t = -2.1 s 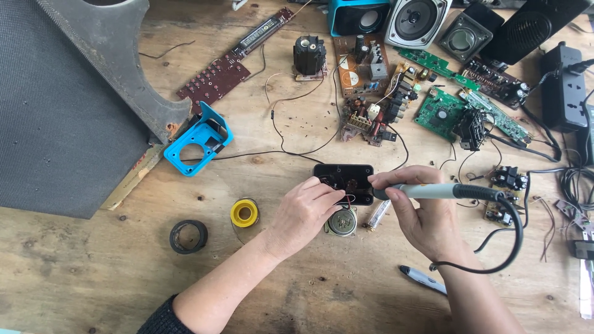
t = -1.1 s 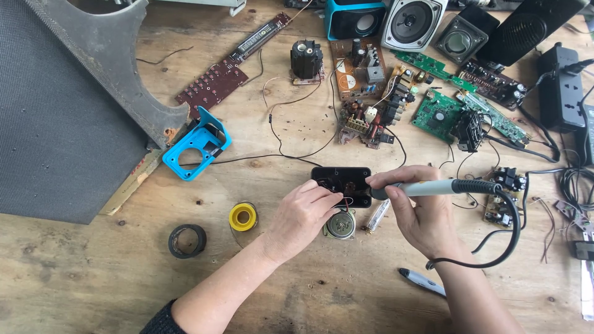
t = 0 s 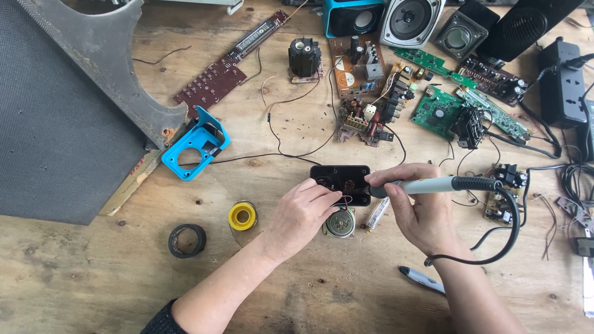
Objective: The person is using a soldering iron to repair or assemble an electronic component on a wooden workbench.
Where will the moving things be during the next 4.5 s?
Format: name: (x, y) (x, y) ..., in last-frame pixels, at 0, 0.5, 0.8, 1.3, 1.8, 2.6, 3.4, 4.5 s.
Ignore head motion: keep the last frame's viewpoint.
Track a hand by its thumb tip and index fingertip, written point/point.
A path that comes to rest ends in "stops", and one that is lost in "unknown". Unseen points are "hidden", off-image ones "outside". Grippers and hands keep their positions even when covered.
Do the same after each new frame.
grey soldering iron: (428, 186) (428, 185) (419, 189) (421, 193) (422, 193) (426, 199) (427, 200) (427, 190)
left hand: (335, 207)/(340, 198) (336, 206)/(340, 198) (336, 206)/(340, 198) (335, 205)/(339, 197) (336, 200)/(341, 200) (339, 199)/(339, 199) stops
right hand: (390, 181)/(396, 172) (391, 181)/(398, 171) (381, 187)/(390, 176) (381, 189)/(390, 179) (381, 189)/(390, 179) (381, 196)/(392, 186) (382, 195)/(392, 185) (386, 188)/(395, 179)

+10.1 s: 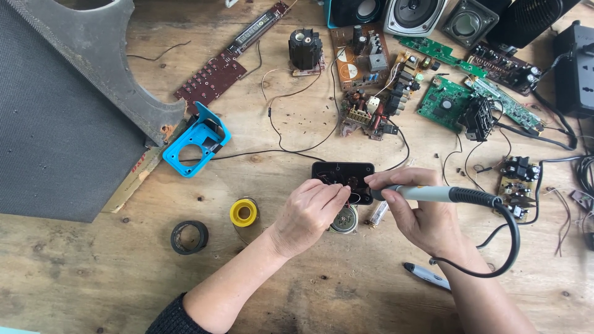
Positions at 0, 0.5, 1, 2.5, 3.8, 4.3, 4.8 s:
left hand: (344, 196)/(349, 190) (343, 199)/(349, 189) (343, 198)/(349, 190) (342, 196)/(347, 191) (343, 205)/(348, 196) (340, 211)/(347, 196) (342, 196)/(344, 197)

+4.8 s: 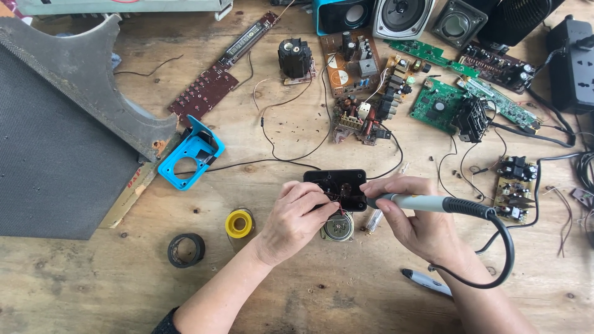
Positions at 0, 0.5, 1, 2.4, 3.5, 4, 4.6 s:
left hand: (334, 204)/(335, 206) (332, 202)/(336, 205) (328, 197)/(333, 197) (330, 193)/(335, 195) (337, 214)/(335, 203) stops

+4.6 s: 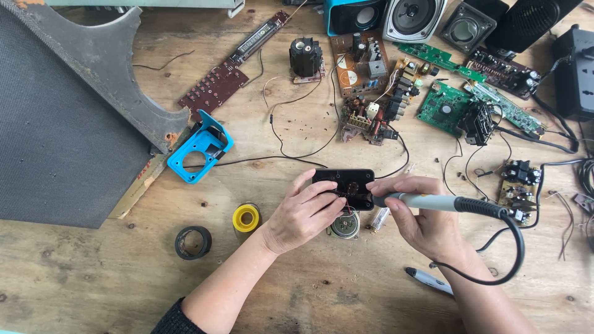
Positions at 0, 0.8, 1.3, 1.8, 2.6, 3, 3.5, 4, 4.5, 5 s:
grey soldering iron: (430, 201) (449, 271) (423, 297) (410, 300) (416, 293) stops
left hand: (343, 208)/(344, 201) (339, 212)/(342, 213) stops
right hand: (386, 199)/(396, 187) (413, 260)/(421, 244) (384, 274)/(388, 255) (377, 278)/(384, 258) (380, 270)/(386, 250) stops

